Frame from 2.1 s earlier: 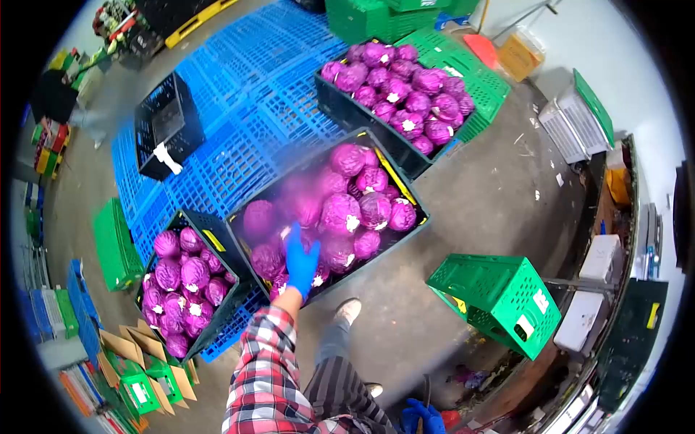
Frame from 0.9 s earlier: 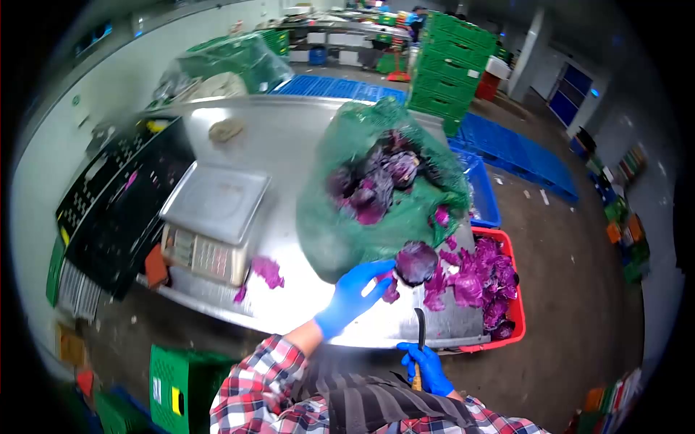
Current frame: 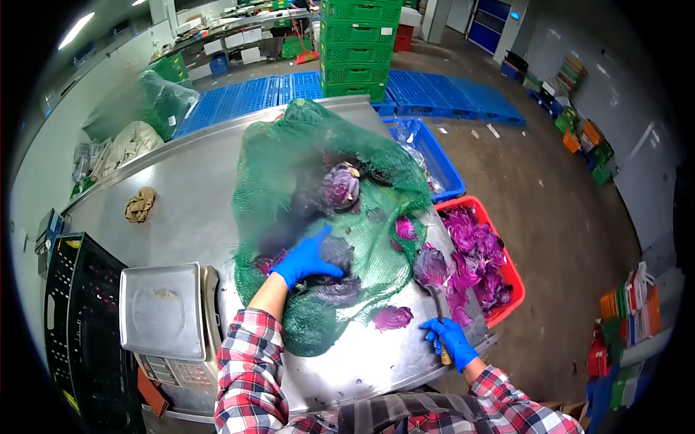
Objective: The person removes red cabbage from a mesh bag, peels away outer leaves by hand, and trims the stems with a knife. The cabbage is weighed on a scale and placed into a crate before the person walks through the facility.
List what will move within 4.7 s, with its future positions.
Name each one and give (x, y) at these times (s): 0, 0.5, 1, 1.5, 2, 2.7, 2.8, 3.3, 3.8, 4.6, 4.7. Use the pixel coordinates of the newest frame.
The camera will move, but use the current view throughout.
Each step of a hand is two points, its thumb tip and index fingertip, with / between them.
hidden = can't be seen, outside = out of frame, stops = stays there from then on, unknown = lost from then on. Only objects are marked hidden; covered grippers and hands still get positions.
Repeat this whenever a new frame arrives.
curved knife with wooden handle: (440, 322) (456, 288) (459, 298) (440, 311) (430, 304) (449, 303) (446, 311) (440, 290) (456, 300) (433, 312) (439, 312)
red cabbage head: (329, 258) (438, 302) (450, 311) (441, 301) (440, 297) (445, 318) (444, 319) (452, 309) (461, 323) (433, 332) (443, 328)
large dark cabbage leaf: (430, 267) (426, 272) (470, 233) stops
left hand: (338, 272)/(328, 230) (426, 329)/(422, 299) (435, 326)/(414, 296) (437, 316)/(399, 292) (436, 318)/(401, 291) (438, 328)/(405, 305) (439, 330)/(404, 306) (443, 305)/(415, 301) (447, 328)/(425, 303) (433, 336)/(384, 319) (444, 333)/(398, 308)
right hand: (433, 323)/(424, 327) (451, 292)/(444, 289) (457, 300)/(451, 297) (443, 320)/(443, 316) (433, 312)/(428, 302) (458, 312)/(453, 298) (449, 322)/(446, 299) (451, 294)/(438, 295) (458, 307)/(445, 303) (441, 321)/(429, 305) (446, 323)/(436, 302)

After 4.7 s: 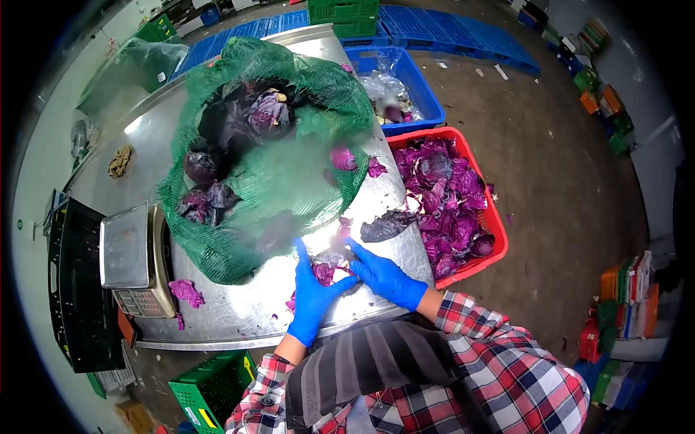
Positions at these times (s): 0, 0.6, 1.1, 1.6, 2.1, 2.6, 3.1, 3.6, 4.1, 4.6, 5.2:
curved knife with wooden handle: (347, 252) (367, 228) (354, 233) (356, 261) (357, 265) (353, 248) (357, 261) (346, 261) (363, 248) (349, 248) (355, 256)
red cabbage head: (329, 271) (351, 265) (343, 276) (338, 274) (332, 276) (332, 274) (333, 274) (326, 282) (324, 277) (319, 279) (335, 270)
left hand: (353, 278)/(301, 241) (369, 280)/(326, 244) (355, 294)/(325, 255) (356, 291)/(317, 252) (350, 293)/(308, 255) (356, 293)/(305, 256) (359, 292)/(312, 265) (350, 299)/(310, 272) (349, 301)/(317, 278) (331, 291)/(308, 272) (359, 293)/(324, 249)
right hand: (352, 266)/(349, 239) (369, 233)/(366, 240) (349, 245)/(355, 236) (354, 271)/(354, 250) (358, 274)/(360, 260) (354, 262)/(352, 248) (357, 259)/(354, 260) (348, 282)/(342, 271) (356, 262)/(353, 253) (350, 267)/(353, 259) (353, 284)/(359, 261)

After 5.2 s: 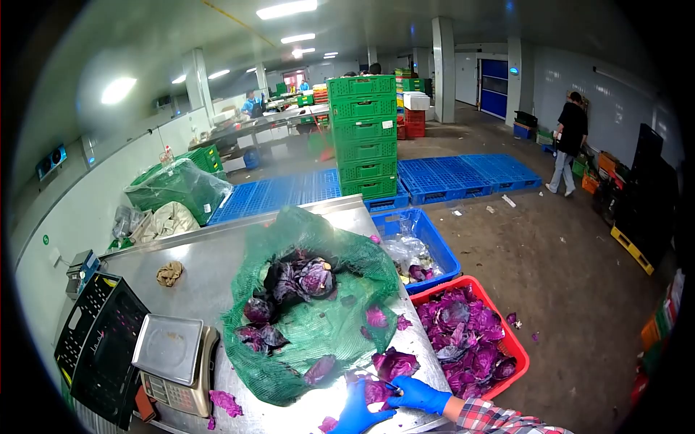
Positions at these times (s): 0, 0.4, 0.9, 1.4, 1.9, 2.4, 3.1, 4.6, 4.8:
curved knife with wooden handle: (387, 385) (387, 382) (400, 368) (404, 369) (399, 380) (414, 372) (399, 378) (394, 382) (394, 384)
red cabbage head: (370, 395) (370, 392) (371, 393) (377, 401) (383, 392) (386, 393) (381, 387) (371, 389) (368, 388)
left hand: (389, 411)/(362, 380) (398, 412)/(368, 382) (385, 410)/(353, 379) (385, 417)/(361, 383) (388, 400)/(363, 376) (394, 399)/(373, 383) (395, 400)/(360, 371) (378, 402)/(351, 376) (374, 401)/(348, 376)
right hand: (385, 404)/(389, 390) (386, 398)/(395, 391) (390, 382)/(394, 367) (403, 377)/(404, 372) (394, 393)/(397, 377) (410, 377)/(410, 377) (396, 383)/(392, 369) (386, 393)/(389, 381) (394, 389)/(394, 382)

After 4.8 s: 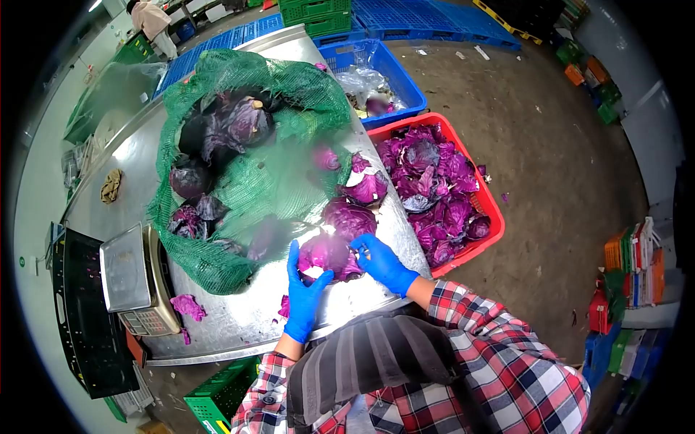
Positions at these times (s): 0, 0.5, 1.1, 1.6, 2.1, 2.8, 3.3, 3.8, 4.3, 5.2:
curved knife with wooden handle: (354, 248) (329, 251) (328, 241) (366, 207) (361, 221) (348, 238) (354, 244) (359, 239) (360, 223) (391, 231)
red cabbage head: (323, 258) (316, 270) (304, 266) (309, 279) (307, 291) (331, 264) (339, 253) (335, 268) stops
left hand: (331, 276)/(296, 244) (330, 286)/(295, 240) (304, 270)/(277, 254) (296, 290)/(288, 254) (266, 287)/(304, 262) (337, 281)/(306, 233) (362, 264)/(330, 231) (351, 293)/(311, 244) (350, 290)/(306, 251) (351, 276)/(308, 244)
right hand: (356, 255)/(354, 245) (336, 276)/(331, 259) (321, 277)/(325, 238) (361, 227)/(357, 220) (357, 226)/(355, 214) (349, 250)/(343, 230) (352, 259)/(354, 231) (345, 253)/(343, 235) (355, 231)/(356, 234) (376, 245)/(383, 218)

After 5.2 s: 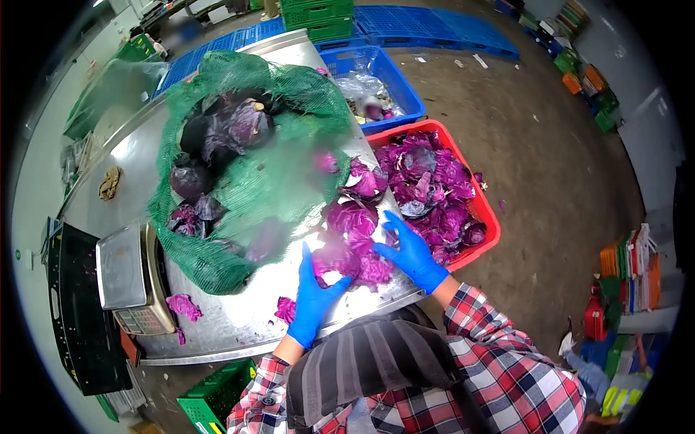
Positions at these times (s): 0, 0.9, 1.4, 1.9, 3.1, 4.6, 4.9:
curved knife with wooden handle: (389, 234) (368, 259) (387, 221) (319, 255) hidden (321, 291) (399, 225)
red cabbage head: (335, 266) (336, 263) (309, 275) (256, 285) (62, 316) hidden hidden
pile of purple cabbage leaves: (356, 217) (356, 217) (356, 217) (356, 217) (356, 217) (356, 217) (416, 188)
left hand: (349, 278)/(307, 245) (339, 272)/(319, 245) (302, 296)/(297, 244) (219, 298)/(249, 270) (66, 316)/(54, 312) (141, 171)/(150, 136) (219, 137)/(239, 126)
right hand: (374, 247)/(381, 222) (354, 274)/(356, 243) (378, 238)/(379, 220) (312, 274)/(307, 262) (176, 310)/(178, 305) (320, 300)/(323, 307) (389, 222)/(388, 225)

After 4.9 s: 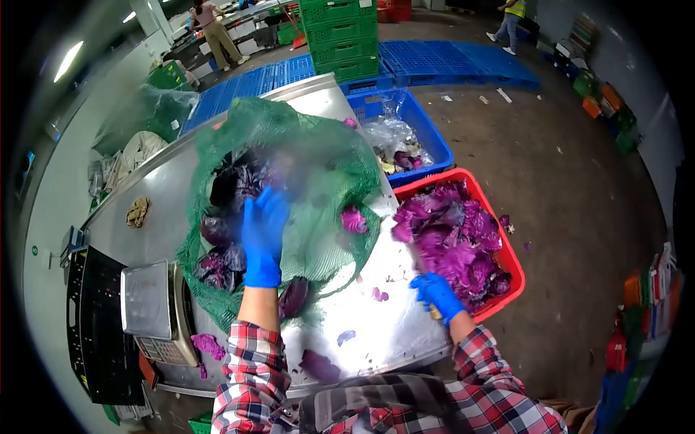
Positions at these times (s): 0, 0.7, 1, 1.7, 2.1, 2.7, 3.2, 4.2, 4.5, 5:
curved knife with wooden handle: (425, 286) (399, 283) (402, 288) (362, 322) (366, 334) (372, 323) (385, 281) (384, 290) (375, 298) (353, 291)
red cabbage head with pale stem: (280, 170) (274, 173) (293, 212) (334, 347) (339, 337) (347, 334) (351, 315) (351, 316) (351, 311) (348, 318)
dark red cabbage head: hidden hidden hidden (268, 234) (252, 253) stops
pile of purple cabbage leaves: (443, 247) (458, 255) stops
left hand: (249, 200)/(270, 188) (289, 170)/(258, 165) (269, 202)/(287, 196) (344, 365)/(315, 326) (353, 343)/(331, 313) (362, 350)/(324, 310) (358, 332)/(325, 301) (356, 332)/(322, 300) (361, 326)/(324, 290) (356, 315)/(316, 283)
right hand: (416, 283)/(414, 286) (394, 294)/(397, 301) (399, 296)/(395, 295) (359, 335)/(362, 314) (375, 346)/(372, 334) (377, 335)/(378, 331) (383, 292)/(386, 278) (383, 299)/(382, 288) (378, 308)/(379, 285) (362, 298)/(360, 288)

